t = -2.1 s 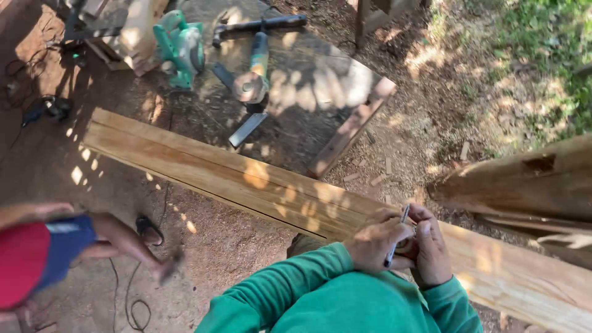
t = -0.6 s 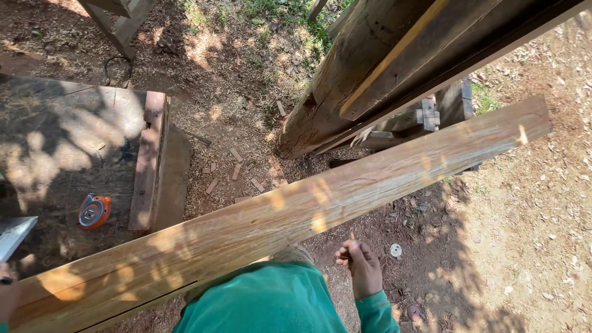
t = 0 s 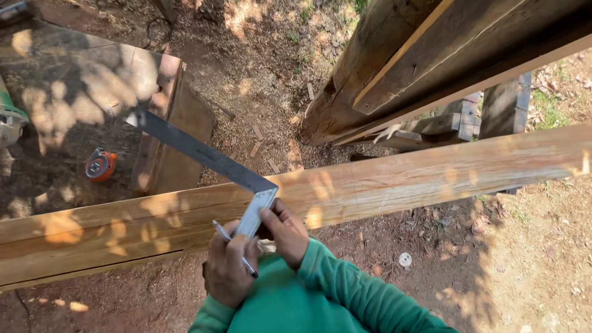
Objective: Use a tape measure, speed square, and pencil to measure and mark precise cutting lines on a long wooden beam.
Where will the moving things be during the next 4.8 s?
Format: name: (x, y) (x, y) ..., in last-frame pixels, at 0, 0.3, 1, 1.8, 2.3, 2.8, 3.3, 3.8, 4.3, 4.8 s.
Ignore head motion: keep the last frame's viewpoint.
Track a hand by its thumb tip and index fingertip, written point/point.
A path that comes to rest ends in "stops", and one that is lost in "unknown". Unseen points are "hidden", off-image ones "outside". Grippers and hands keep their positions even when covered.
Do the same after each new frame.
metal try square: (227, 169) (326, 171) (360, 191) (361, 201) (362, 197) (361, 195) (360, 197) (384, 192) (458, 205) (458, 203)
pencil: (235, 248) (220, 281) (292, 303) (325, 226) (326, 190) (335, 248) (328, 197) (321, 212) (346, 182) (346, 210)
left hand: (257, 240)/(244, 233) (245, 270)/(231, 268) (307, 292)/(301, 288) (330, 220)/(328, 215) (330, 192)/(328, 180) (345, 235)/(342, 237) (333, 193)/(330, 182) (327, 209)/(324, 205) (350, 176)/(353, 169) (354, 206)/(355, 199)
right hand: (263, 213)/(256, 209) (375, 167)/(366, 164) (361, 147)/(355, 140) (341, 183)/(339, 147) (339, 184)/(339, 147) (341, 183)/(339, 147) (341, 184)/(339, 146) (361, 170)/(365, 148) (468, 195)/(474, 202) (475, 193)/(472, 199)

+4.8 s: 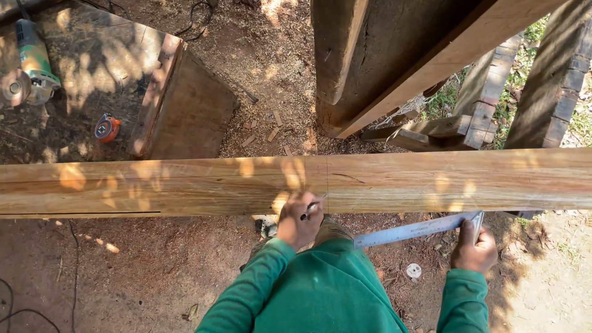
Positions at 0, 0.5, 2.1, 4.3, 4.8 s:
long wooden beam: (289, 185) (289, 185) (286, 180) (171, 172) (235, 176)
metal try square: (430, 227) (393, 209) (141, 66) (148, 63) (148, 63)
pencil: (310, 210) (317, 211) hidden (45, 203) hidden
left hand: (318, 208)/(321, 201) (335, 245)/(322, 224) (134, 97)/(118, 89) (71, 169)/(63, 184) unknown
right hand: (469, 221)/(467, 227) (411, 209)/(416, 218) (346, 194)/(347, 194) (319, 197)/(321, 193) (370, 208)/(363, 203)

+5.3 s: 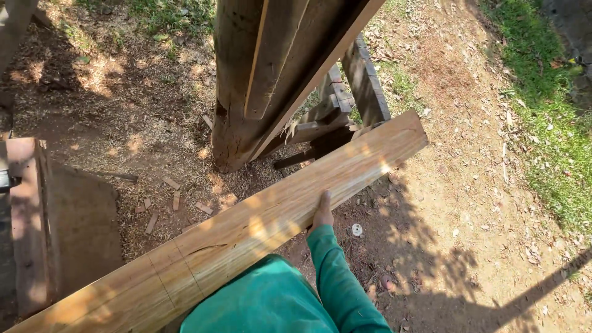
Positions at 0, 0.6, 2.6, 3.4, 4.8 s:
long wooden beam: (171, 276) (179, 261) (199, 266) (183, 265) (184, 266)
right hand: (329, 188)/(322, 203) (336, 170)/(330, 172) (329, 170)/(327, 186) (334, 178)/(328, 180) (333, 174)/(330, 178)

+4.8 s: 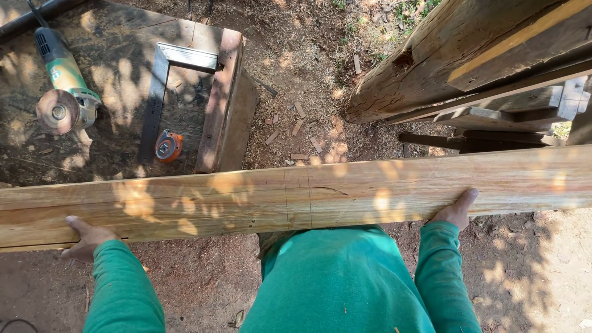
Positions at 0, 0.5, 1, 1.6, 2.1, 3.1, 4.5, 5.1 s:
long wooden beam: (291, 198) (292, 193) (291, 191) (269, 210) stops
metal try square: (156, 88) (156, 88) (156, 88) (156, 88) (156, 88) (156, 88) (143, 68) (351, 205)
pencil: hidden hidden hidden (137, 147) (158, 153) (281, 220) (94, 60) (341, 190)
orange tape measure: (167, 146) (167, 146) (167, 146) (167, 146) (187, 157) (351, 232) hidden hidden
left hand: (63, 221)/(58, 251) (47, 198)/(28, 235) unknown
right hand: (476, 194)/(460, 193) (466, 187)/(445, 198) (449, 189)/(429, 193) (433, 213)/(439, 217) (331, 211)/(326, 197) (339, 234)/(339, 224) (368, 233)/(362, 224) (390, 229)/(385, 232)

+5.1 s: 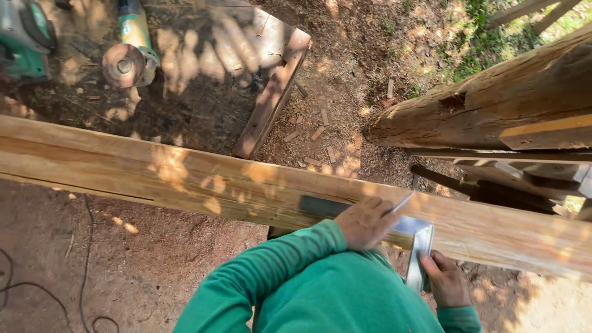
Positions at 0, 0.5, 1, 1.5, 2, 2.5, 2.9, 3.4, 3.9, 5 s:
metal try square: (393, 222) (387, 217) (392, 217) (393, 217) (397, 214) (301, 173) (125, 207) (126, 191) stops
pencil: (398, 205) (389, 209) (392, 212) (392, 210) (382, 209) (205, 218) (97, 224) (95, 207) stops
left hand: (391, 223)/(391, 221) (386, 225)/(390, 222) (389, 225)/(391, 223) (390, 225)/(393, 220) (391, 238)/(385, 225) (311, 198)/(311, 196) (132, 229)/(118, 227) (127, 218)/(117, 212) stops
right hand: (424, 255)/(415, 256) (424, 250)/(419, 259) (427, 253)/(421, 257) (428, 250)/(425, 259) (438, 250)/(432, 249) (340, 240)/(338, 231) (423, 217)/(425, 222) (401, 225)/(418, 233) (400, 227)/(417, 233) (404, 233)/(416, 237)

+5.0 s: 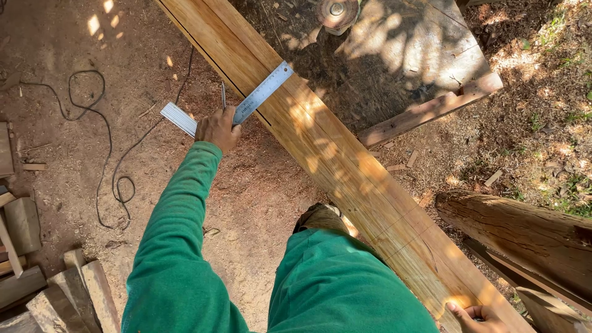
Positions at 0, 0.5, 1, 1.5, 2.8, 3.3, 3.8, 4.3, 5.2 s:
metal try square: (253, 102) (251, 103) (252, 101) (250, 97) (250, 94) (249, 92) (371, 182) (460, 276) (452, 272)
pencil: (223, 98) (223, 99) (223, 98) (222, 94) (221, 91) (221, 88) (293, 151) (395, 240) (399, 221)
left hand: (235, 124)/(232, 116) (235, 125)/(231, 116) (234, 124)/(230, 116) (233, 121)/(229, 112) (231, 117)/(227, 109) (231, 115)/(228, 105) (399, 209)/(394, 202) (418, 273)/(409, 264) (403, 247)/(406, 241)
right hand: (453, 311)/(462, 322) (452, 306)/(468, 322) (450, 305)/(465, 321) (450, 294)/(463, 316) (450, 291)/(464, 311) (446, 291)/(460, 311) (415, 306)/(405, 281) outside (464, 326)/outside

